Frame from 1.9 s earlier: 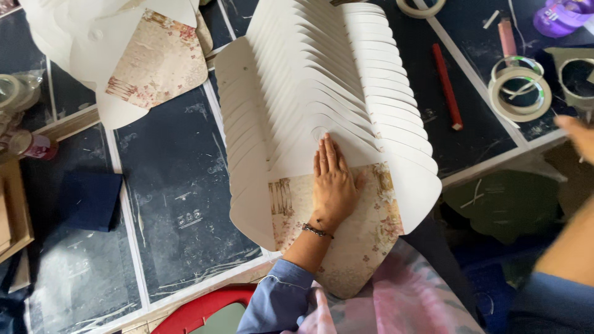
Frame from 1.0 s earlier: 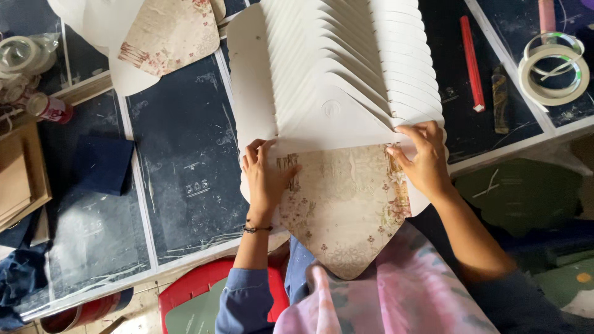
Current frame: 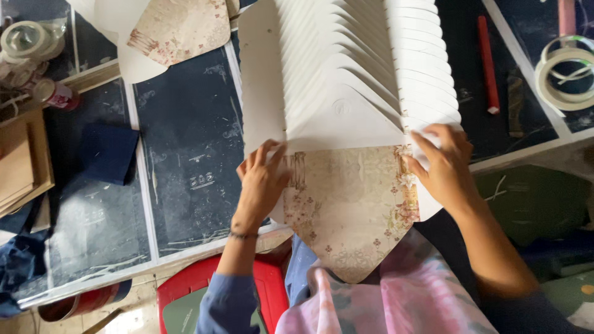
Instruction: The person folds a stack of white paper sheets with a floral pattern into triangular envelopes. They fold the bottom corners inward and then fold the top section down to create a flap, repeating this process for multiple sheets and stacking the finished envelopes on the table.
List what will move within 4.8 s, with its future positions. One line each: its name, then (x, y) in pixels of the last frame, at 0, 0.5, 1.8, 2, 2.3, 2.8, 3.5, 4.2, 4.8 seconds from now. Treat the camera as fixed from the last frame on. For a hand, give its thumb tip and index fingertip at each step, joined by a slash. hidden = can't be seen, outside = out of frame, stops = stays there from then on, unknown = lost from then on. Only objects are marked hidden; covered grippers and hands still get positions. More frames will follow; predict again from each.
green envelope with floral lining: (349, 182) (352, 186) (349, 187) (348, 187) (351, 188) (349, 191) (329, 189) (159, 180) (159, 180)
green envelope with floral lining: hidden hidden (422, 161) (422, 161) (422, 161) (422, 161) (422, 161) (356, 186) (358, 188)
left hand: (290, 177)/(285, 148) (292, 186)/(289, 171) (312, 192)/(310, 165) (322, 152)/(304, 121) (338, 168)/(349, 140) (348, 189)/(350, 163) (280, 177)/(272, 181) (268, 170)/(265, 153) (300, 164)/(287, 157)
right hand: (409, 159)/(411, 136) (408, 182)/(419, 164) (334, 225)/(322, 186) (335, 225)/(322, 186) (333, 227)/(323, 191) (329, 173)/(334, 143) (427, 160)/(448, 142) (441, 161)/(452, 141) (400, 150)/(408, 136)

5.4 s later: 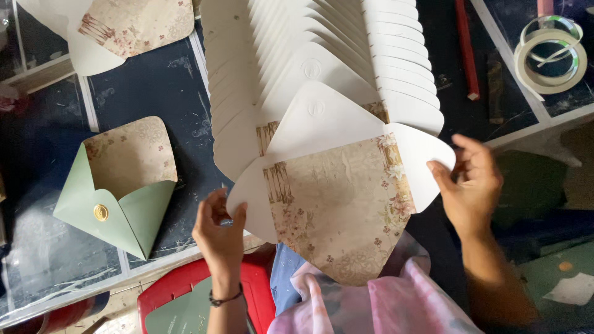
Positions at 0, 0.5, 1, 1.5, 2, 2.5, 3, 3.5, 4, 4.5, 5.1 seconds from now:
green envelope with floral lining: (336, 188) (338, 185) (338, 186) (337, 184) (338, 184) (337, 189) (338, 191) (338, 192) (158, 128) (100, 169) (100, 169)
green envelope with floral lining: (314, 72) (314, 72) (314, 72) (314, 72) (314, 72) (314, 72) (314, 72) (314, 72) (330, 149) (333, 174) (336, 173)
left hand: (240, 208)/(226, 193) (322, 204)/(297, 169) (322, 204)/(297, 168) (320, 205)/(297, 170) (304, 170)/(281, 139) (343, 193)/(345, 151) (337, 185)/(342, 155) (312, 185)/(288, 149) (136, 190)/(124, 194) (163, 178)/(137, 159) (276, 153)/(257, 142)
right hand: (431, 162)/(456, 138) (355, 190)/(364, 163) (357, 190)/(367, 159) (359, 187)/(366, 159) (321, 231)/(309, 186) (325, 234)/(326, 195) (316, 174)/(320, 137) (343, 175)/(364, 130) (432, 134)/(443, 137) (440, 156)/(464, 145) (378, 130)/(383, 114)

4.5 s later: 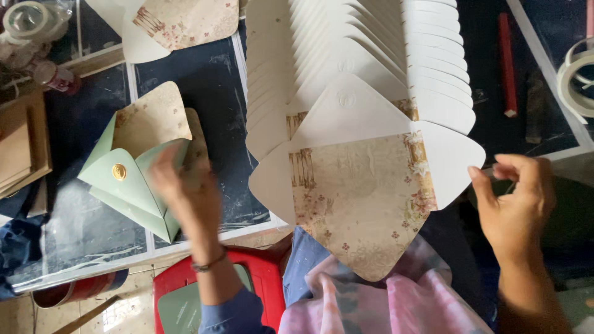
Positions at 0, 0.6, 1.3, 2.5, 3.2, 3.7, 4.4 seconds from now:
green envelope with floral lining: (360, 176) (361, 177) (359, 180) (358, 181) (363, 181) (364, 188) (362, 185)
left hand: (199, 164)/(179, 143) (305, 152)/(288, 139) (273, 188)/(240, 155) (340, 199)/(323, 162) (328, 147)/(306, 114) (371, 186)/(381, 153) (341, 173)/(327, 139)
right hand: (474, 168)/(500, 159) (409, 137)/(416, 122) (456, 156)/(492, 123) (378, 190)/(392, 157) (349, 214)/(337, 179) (356, 220)/(349, 191) (374, 168)/(394, 130)

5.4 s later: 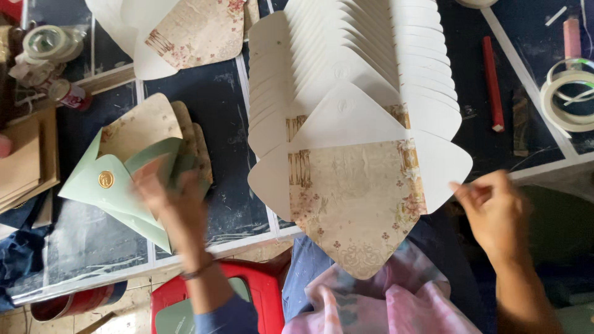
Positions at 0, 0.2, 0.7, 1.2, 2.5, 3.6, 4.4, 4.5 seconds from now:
green envelope with floral lining: (355, 178) (356, 180) (355, 181) (356, 183) (359, 184) (358, 192) (121, 116) (92, 135)
green envelope with floral lining: (347, 71) (347, 71) (347, 71) (347, 71) (347, 71) (347, 71) (347, 71) (350, 143)
left hand: (189, 171)/(162, 158) (299, 161)/(291, 134) (304, 161)/(288, 148) (280, 179)/(270, 154) (335, 201)/(324, 167) (360, 188)/(351, 149) (122, 169)/(106, 169) (106, 181)/(90, 207)
right hand: (453, 188)/(478, 189) (432, 156)/(434, 150) (399, 144)/(407, 133) (429, 160)/(445, 132) (346, 221)/(344, 181) (342, 181)/(353, 142) (442, 145)/(447, 153) (433, 145)/(436, 152)

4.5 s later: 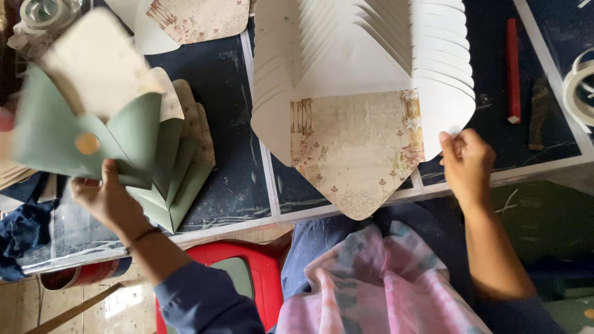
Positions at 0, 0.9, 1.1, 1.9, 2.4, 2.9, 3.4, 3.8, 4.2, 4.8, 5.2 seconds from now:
green envelope with floral lining: (93, 113) (151, 124) stops
green envelope with floral lining: (356, 130) (359, 169) (362, 169) (363, 174) (363, 177) (363, 175) (362, 175) (363, 177) (366, 180) (362, 181) (363, 186)
left hand: (108, 160)/(93, 185) (264, 141)/(256, 116) (310, 145)/(298, 122) (302, 150)/(300, 141) (294, 178)/(287, 156) (345, 191)/(330, 156) (343, 192)/(331, 157) (324, 159)/(307, 126) (371, 192)/(381, 139) (359, 176)/(353, 136) (342, 176)/(320, 138)
right hand: (443, 135)/(446, 143) (437, 148)/(438, 144) (410, 139)/(420, 117) (416, 136)/(419, 126) (432, 164)/(442, 148) (382, 180)/(397, 154) (381, 189)/(389, 171) (344, 217)/(341, 174) (344, 220)/(348, 180) (345, 175)/(358, 131) (393, 157)/(406, 131)

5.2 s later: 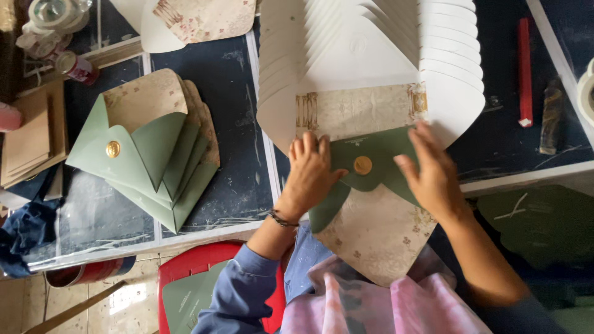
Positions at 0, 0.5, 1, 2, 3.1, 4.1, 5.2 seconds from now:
green envelope with floral lining: (366, 187) (106, 112) (131, 131) stops
green envelope with floral lining: (360, 113) (358, 122) (366, 161) (366, 167) (367, 170) (368, 169) (364, 177)
left hand: (345, 177)/(323, 139) (118, 167)/(114, 178) (264, 147)/(260, 124) (305, 143)/(302, 128) (348, 185)/(336, 151) (331, 150)/(319, 111) (356, 167)/(344, 126)
right hand: (396, 158)/(409, 132) (452, 133)/(456, 141) (461, 176)/(466, 194) (421, 129)/(424, 117) (386, 173)/(403, 151) (351, 214)/(345, 169) (374, 165)/(395, 123)

